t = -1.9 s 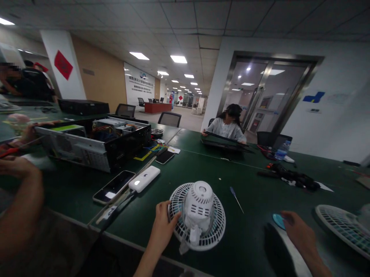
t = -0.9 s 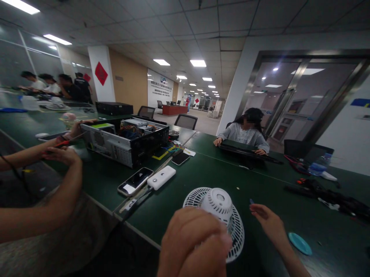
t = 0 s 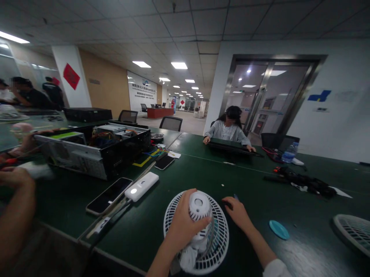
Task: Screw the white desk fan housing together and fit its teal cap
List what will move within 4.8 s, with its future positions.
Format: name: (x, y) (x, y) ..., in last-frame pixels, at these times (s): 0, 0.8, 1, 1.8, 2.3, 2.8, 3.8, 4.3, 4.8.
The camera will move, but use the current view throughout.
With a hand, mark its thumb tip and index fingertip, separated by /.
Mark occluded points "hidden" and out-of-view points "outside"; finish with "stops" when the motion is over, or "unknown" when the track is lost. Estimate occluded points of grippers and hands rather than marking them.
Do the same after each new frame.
purple-handled screwdriver: (236, 199) (236, 199) (236, 199) (236, 199) (236, 190) (201, 185) (202, 187) (201, 184) (203, 183)
right hand: (221, 203)/(221, 201) (214, 196)/(211, 196) (201, 211)/(199, 214) (224, 201)/(216, 199) (231, 188)/(232, 184) (203, 183)/(202, 165) (205, 187)/(198, 170) (203, 183)/(198, 167) (204, 181)/(198, 165)

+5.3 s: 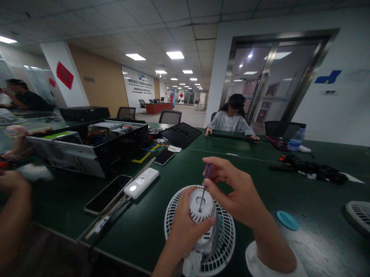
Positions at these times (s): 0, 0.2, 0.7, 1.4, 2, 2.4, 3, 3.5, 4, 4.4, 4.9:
purple-handled screwdriver: (205, 182) (204, 182) (205, 181) (207, 181) (205, 181) (205, 181) (206, 182) (206, 184) (211, 190) stops
left hand: (210, 217)/(199, 189) (210, 217)/(199, 189) (206, 218)/(201, 206) (203, 219)/(196, 202) (204, 219)/(196, 204) (205, 219)/(203, 214) (204, 219)/(195, 209) (204, 219)/(196, 210) (202, 217)/(195, 206) (203, 218)/(196, 206) (205, 220)/(190, 189)
right hand: (208, 181)/(202, 162) (207, 179)/(201, 162) (207, 179)/(200, 163) (209, 178)/(203, 161) (208, 178)/(201, 162) (207, 179)/(200, 163) (208, 179)/(200, 162) (210, 181)/(201, 168) (204, 179)/(200, 176) (201, 180)/(199, 175) (203, 176)/(206, 176)

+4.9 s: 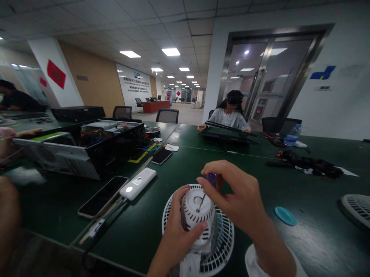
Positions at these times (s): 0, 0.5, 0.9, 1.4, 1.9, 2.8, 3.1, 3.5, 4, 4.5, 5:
purple-handled screwdriver: (206, 190) (204, 192) (202, 193) (201, 189) (202, 197) (202, 190) stops
left hand: (203, 220)/(187, 189) (182, 234)/(176, 205) (181, 233)/(177, 205) stops
right hand: (200, 176)/(202, 176) (201, 183)/(196, 177) (197, 184)/(193, 178) (204, 182)/(189, 168) (198, 186)/(193, 182) (204, 182)/(189, 166) (202, 182)/(190, 167) (203, 184)/(188, 167) (196, 187)/(187, 177) (202, 183)/(188, 168) (200, 186)/(187, 173)

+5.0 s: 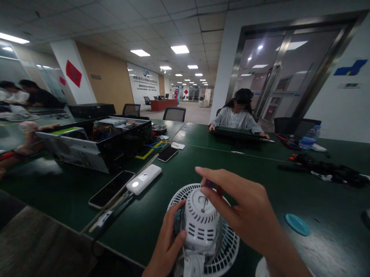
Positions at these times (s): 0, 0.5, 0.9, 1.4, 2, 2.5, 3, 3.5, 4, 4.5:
right hand: (206, 186)/(192, 172) (205, 183)/(196, 172) (209, 180)/(198, 166) (209, 185)/(193, 165) (207, 181)/(201, 171) (212, 181)/(199, 160) (210, 185)/(197, 165) (211, 184)/(199, 171) (205, 184)/(199, 174) (211, 179)/(200, 159)

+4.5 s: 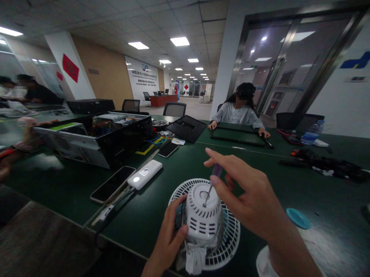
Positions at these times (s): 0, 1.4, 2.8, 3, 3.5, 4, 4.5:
right hand: (214, 174)/(202, 153) (218, 173)/(207, 150) (212, 173)/(200, 159) (211, 177)/(198, 164) (208, 175)/(202, 169) (204, 173)/(199, 166) (206, 178)/(198, 169)

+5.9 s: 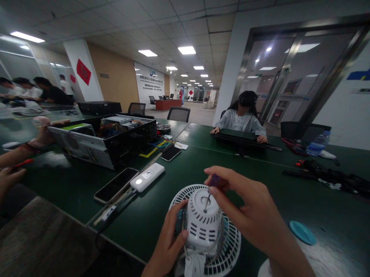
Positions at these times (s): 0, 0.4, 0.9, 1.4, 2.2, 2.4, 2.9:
right hand: (216, 187)/(204, 174) (210, 180)/(205, 169) (210, 181)/(211, 173) (209, 182)/(218, 186) (212, 181)/(211, 172) (219, 188)/(207, 176) (212, 184)/(208, 176)

